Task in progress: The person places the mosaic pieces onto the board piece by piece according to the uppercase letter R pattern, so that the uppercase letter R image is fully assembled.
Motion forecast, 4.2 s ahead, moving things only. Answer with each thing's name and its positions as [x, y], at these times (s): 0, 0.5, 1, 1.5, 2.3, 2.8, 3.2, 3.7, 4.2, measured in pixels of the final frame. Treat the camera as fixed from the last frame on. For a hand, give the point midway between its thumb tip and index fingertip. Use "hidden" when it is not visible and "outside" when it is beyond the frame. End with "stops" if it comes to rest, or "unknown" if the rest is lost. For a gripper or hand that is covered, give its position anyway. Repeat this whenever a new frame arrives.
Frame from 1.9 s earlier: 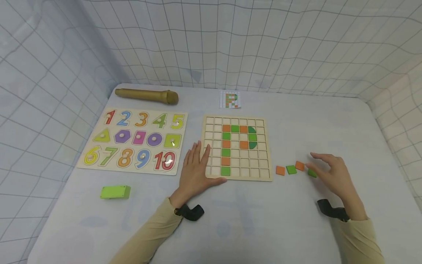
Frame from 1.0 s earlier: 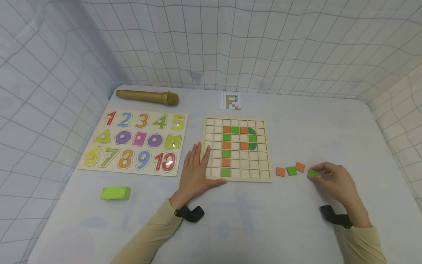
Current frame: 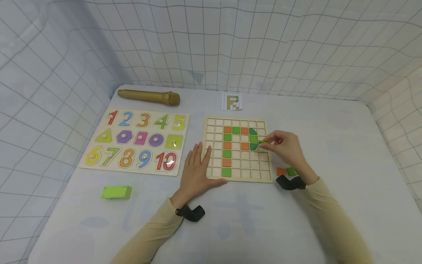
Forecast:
green square mosaic tile: [262, 142] [237, 144] stops
right hand: [256, 145] [232, 143] [230, 144] [230, 146] [246, 138] [282, 143] [291, 155] [292, 166] [294, 169]

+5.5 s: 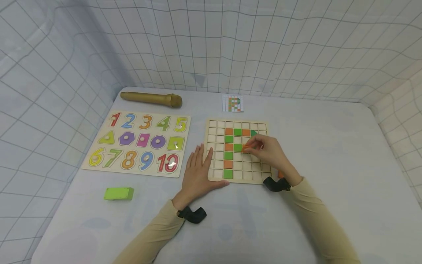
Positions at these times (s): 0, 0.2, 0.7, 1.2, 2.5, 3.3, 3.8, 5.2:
orange square mosaic tile: [247, 148] [240, 152] [238, 155] stops
green square mosaic tile: [293, 174] [293, 174] [293, 174] [293, 174] [293, 174] [293, 174] [293, 173] [262, 161]
right hand: [239, 149] [233, 153] [231, 155] [231, 155] [263, 148] [280, 168] [283, 174] [257, 163]

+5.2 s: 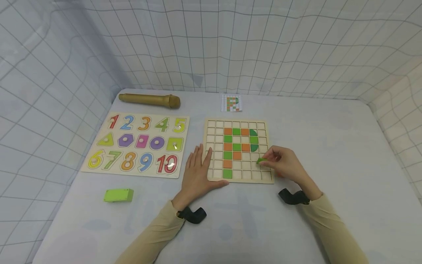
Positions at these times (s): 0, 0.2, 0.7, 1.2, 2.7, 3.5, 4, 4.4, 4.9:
green square mosaic tile: [260, 160] [253, 161] [246, 162] stops
right hand: [256, 163] [248, 163] [240, 164] [240, 165] [270, 160] [273, 170] [274, 173] [274, 174] [269, 171]

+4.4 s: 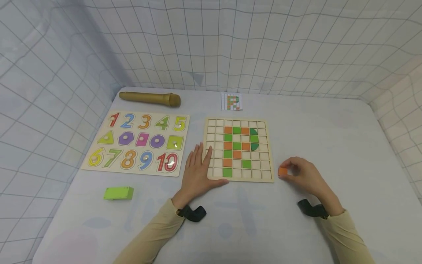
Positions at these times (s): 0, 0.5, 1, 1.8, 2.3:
orange square mosaic tile: [283, 171] [278, 168] [267, 167] [260, 169] [257, 174]
right hand: [274, 173] [269, 170] [257, 170] [252, 171] [249, 174]

